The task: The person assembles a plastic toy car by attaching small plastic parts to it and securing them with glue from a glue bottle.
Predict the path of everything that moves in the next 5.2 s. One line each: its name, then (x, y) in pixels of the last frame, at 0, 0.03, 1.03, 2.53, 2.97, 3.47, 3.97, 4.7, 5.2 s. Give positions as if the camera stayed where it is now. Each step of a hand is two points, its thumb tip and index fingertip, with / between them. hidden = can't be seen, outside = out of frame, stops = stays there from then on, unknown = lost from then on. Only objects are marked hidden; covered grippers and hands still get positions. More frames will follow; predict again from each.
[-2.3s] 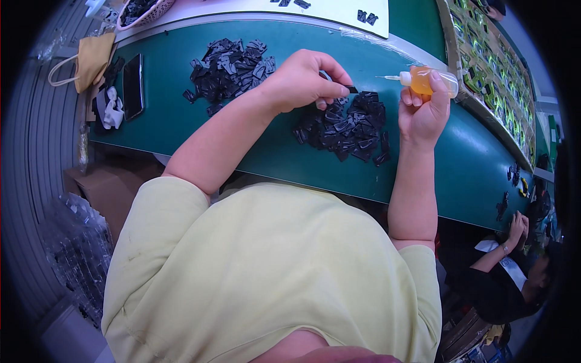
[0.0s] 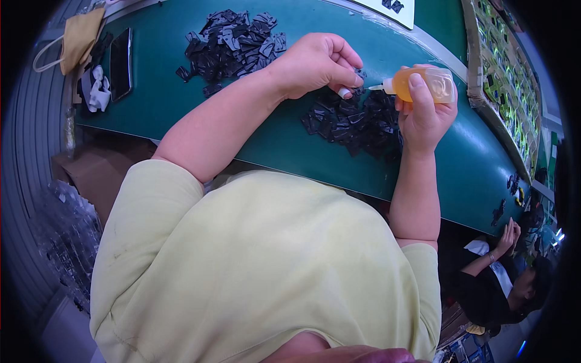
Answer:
glue bottle with amber liquid: (419, 85) (419, 85) (452, 91) (432, 78) (432, 82) (424, 76) (420, 73) (418, 80) (414, 80)
small black plastic part: (360, 77) (359, 77) (380, 3) outside stops
left hand: (362, 81)/(358, 67) (362, 81)/(358, 67) (380, 7)/outside (340, 55)/(339, 56) (358, 67)/(361, 59) (360, 71)/(361, 64) (361, 74)/(362, 66) (360, 68)/(359, 62) (360, 68)/(358, 62)
right hand: (416, 74)/(418, 69) (415, 74)/(417, 69) (463, 85)/(452, 75) (438, 70)/(434, 68) (435, 72)/(432, 67) (421, 66)/(423, 60) (416, 63)/(418, 59) (414, 71)/(415, 63) (409, 70)/(410, 63)

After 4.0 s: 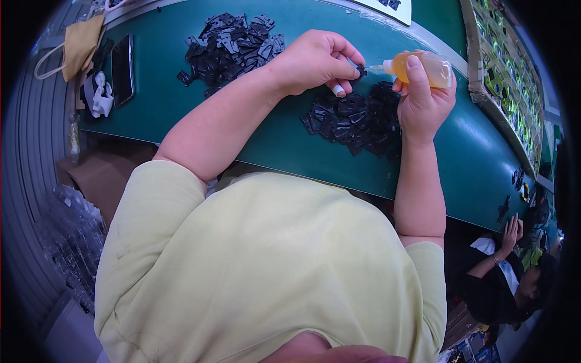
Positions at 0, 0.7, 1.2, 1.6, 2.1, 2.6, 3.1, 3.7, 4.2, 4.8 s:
glue bottle with amber liquid: (418, 69) (417, 76) (413, 76) (428, 74) (449, 80) (449, 81) (444, 75) (432, 74) (419, 74) (419, 74)
small black plastic part: (360, 71) (358, 70) (358, 70) (358, 68) (371, 3) stops
small black plastic part: hidden hidden hidden hidden hidden hidden (284, 43) (354, 70) (356, 78) (355, 78)
left hand: (361, 72)/(361, 65) (359, 66)/(358, 60) (359, 67)/(357, 60) (359, 65)/(357, 59) (369, 1)/outside (292, 22)/(285, 12) (279, 34)/(266, 23) (355, 73)/(350, 65) (354, 82)/(355, 69) (355, 81)/(354, 70)
right hand: (414, 59)/(417, 55) (413, 67)/(413, 58) (408, 66)/(409, 59) (427, 65)/(423, 59) (458, 72)/(448, 65) (458, 73)/(448, 65) (451, 68)/(442, 62) (438, 66)/(431, 58) (416, 63)/(417, 58) (416, 63)/(418, 57)

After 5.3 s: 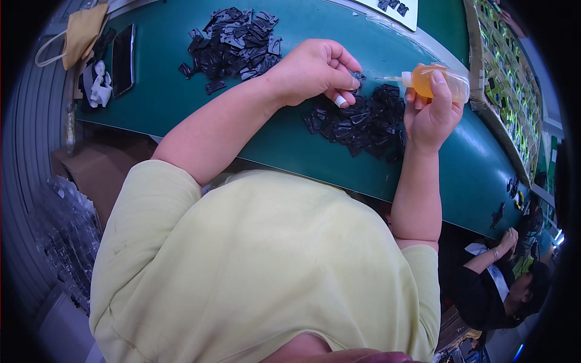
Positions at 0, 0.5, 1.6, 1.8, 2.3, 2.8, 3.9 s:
glue bottle with amber liquid: (436, 83) (417, 84) (447, 90) (443, 86) (459, 86) (459, 87) (444, 80)
small black plastic part: (358, 80) (358, 80) (348, 18) outside hidden hidden hidden
small black plastic part: hidden hidden hidden hidden hidden (385, 90) (368, 66)
left hand: (359, 82)/(357, 73) (360, 76)/(357, 71) (343, 17)/(342, 12) outside (322, 54)/(315, 39) (380, 96)/(374, 81) (368, 71)/(377, 62)
right hand: (436, 73)/(432, 68) (414, 74)/(416, 65) (459, 84)/(447, 70) (453, 82)/(443, 70) (470, 82)/(458, 73) (470, 83)/(461, 77) (455, 76)/(442, 67)

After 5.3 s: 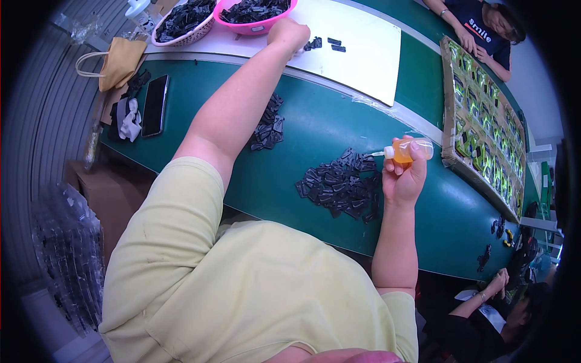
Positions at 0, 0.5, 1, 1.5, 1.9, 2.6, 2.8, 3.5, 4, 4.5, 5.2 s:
glue bottle with amber liquid: (409, 151) (407, 150) (409, 150) (400, 148) (399, 145) (406, 147) (404, 152) (395, 157) (389, 159) (433, 153) (447, 156)
small black plastic part: hidden hidden (350, 125) (351, 149) (350, 148) (349, 150) (349, 149) (346, 149) (347, 150) (354, 142) hidden
left hand: (307, 32)/(304, 34) (347, 44)/(343, 46) (351, 125)/(358, 115) (352, 149)/(352, 140) (352, 149)/(352, 141) (351, 148)/(352, 142) (351, 145)/(351, 139) (350, 142)/(349, 137) (350, 143)/(349, 138) (354, 135)/(353, 130) (381, 171)/(380, 159)
right hand: (415, 144)/(407, 138) (413, 143)/(406, 137) (416, 144)/(407, 137) (399, 139)/(402, 134) (397, 137)/(399, 133) (403, 139)/(404, 135) (404, 145)/(404, 137) (389, 150)/(396, 139) (380, 152)/(389, 142) (442, 149)/(433, 141) (454, 148)/(448, 144)

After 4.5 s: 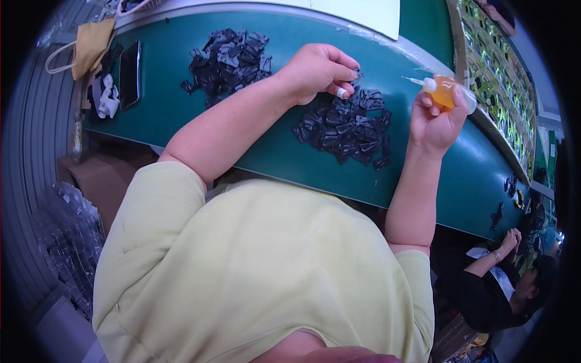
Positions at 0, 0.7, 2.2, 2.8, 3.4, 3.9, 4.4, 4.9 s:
glue bottle with amber liquid: (448, 93) (463, 99) (416, 81) (413, 80) (415, 85) (412, 86) (440, 89) (442, 88)
small black plastic part: (357, 76) hidden hidden hidden hidden hidden (368, 5) (368, 5)
small black plastic part: hidden hidden (360, 79) (361, 79) (359, 80) (360, 72) (361, 65) (371, 14)
left hand: (355, 71)/(354, 67) (390, 112)/(387, 99) (360, 78)/(360, 73) stops
right hand: (459, 90)/(448, 80) (470, 92)/(464, 87) (414, 72)/(414, 69) (411, 69)/(410, 69) (413, 76)/(412, 73) (407, 77)/(409, 74) (447, 84)/(438, 78) (448, 82)/(442, 79)

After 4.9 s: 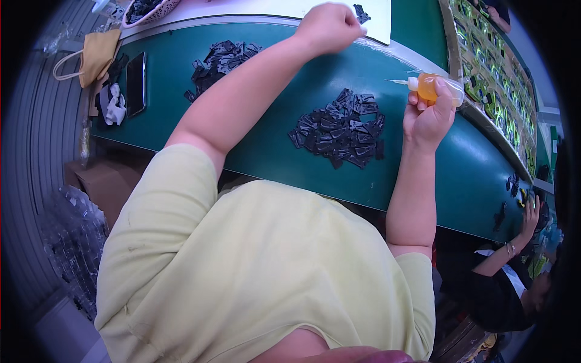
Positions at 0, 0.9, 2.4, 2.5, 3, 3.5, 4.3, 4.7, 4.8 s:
glue bottle with amber liquid: (436, 89) (429, 90) (406, 84) (405, 84) (409, 89) (403, 90) (430, 92) stops
small black plastic part: hidden (353, 93) (351, 85) (351, 85) (350, 84) (349, 86) (358, 24) (369, 21) (369, 21)
left hand: (360, 36)/(349, 34) (351, 97)/(350, 83) (352, 90)/(358, 82) (352, 91)/(357, 82) (351, 84)/(355, 78) (351, 85)/(354, 79) (360, 22)/(355, 23) (354, 83)/(349, 66) (350, 104)/(346, 85)
right hand: (442, 82)/(436, 80) (432, 79)/(429, 79) (403, 75)/(404, 71) (402, 75)/(404, 71) (408, 81)/(407, 75) (398, 81)/(400, 75) (436, 84)/(431, 79) stops

